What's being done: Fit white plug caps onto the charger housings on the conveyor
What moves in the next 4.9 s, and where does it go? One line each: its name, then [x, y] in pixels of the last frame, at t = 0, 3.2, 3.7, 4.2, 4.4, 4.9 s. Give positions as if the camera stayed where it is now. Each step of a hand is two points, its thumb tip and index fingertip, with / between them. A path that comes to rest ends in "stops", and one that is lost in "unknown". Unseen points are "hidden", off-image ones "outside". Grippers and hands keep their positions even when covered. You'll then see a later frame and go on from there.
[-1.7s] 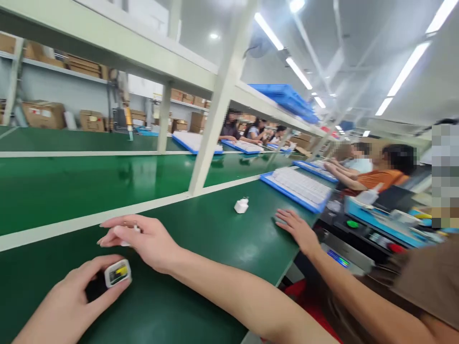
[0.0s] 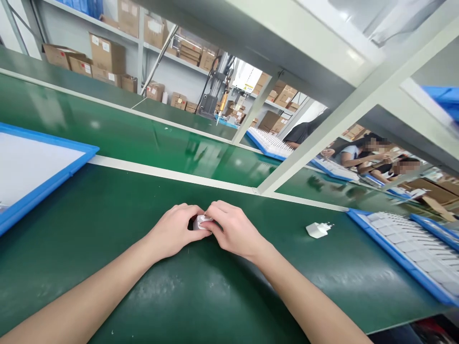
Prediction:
white charger housing: [199, 226] [320, 228] stops
white plug cap: [204, 221] [329, 228] stops
white charger housing: hidden hidden [143, 213] [143, 213] [151, 208] [166, 200]
white plug cap: hidden hidden hidden [92, 184] [162, 203] [183, 190]
right hand: [205, 220]/[210, 229] [127, 253]/[136, 220] [152, 214]/[154, 203] [156, 218]/[152, 195] [166, 210]/[159, 196] [182, 182]/[184, 190]

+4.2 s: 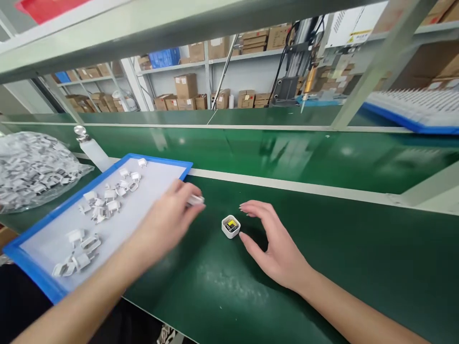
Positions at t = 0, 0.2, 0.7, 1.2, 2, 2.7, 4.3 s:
white charger housing: [230, 226] [237, 223] [249, 215] [254, 228] [253, 227] [253, 224] hidden
white plug cap: [195, 200] [248, 220] [267, 206] [254, 221] [258, 222] [259, 220] hidden
left hand: [201, 204]/[200, 202] [255, 221]/[247, 202] [256, 227]/[249, 214] [262, 233]/[255, 228] [264, 234]/[253, 227] [266, 236]/[253, 225] [258, 229]/[261, 233]
right hand: [243, 233]/[238, 211] [252, 227]/[245, 213] [266, 199]/[269, 206] [254, 216]/[256, 219] [256, 221]/[259, 226] [255, 218]/[261, 223] unknown

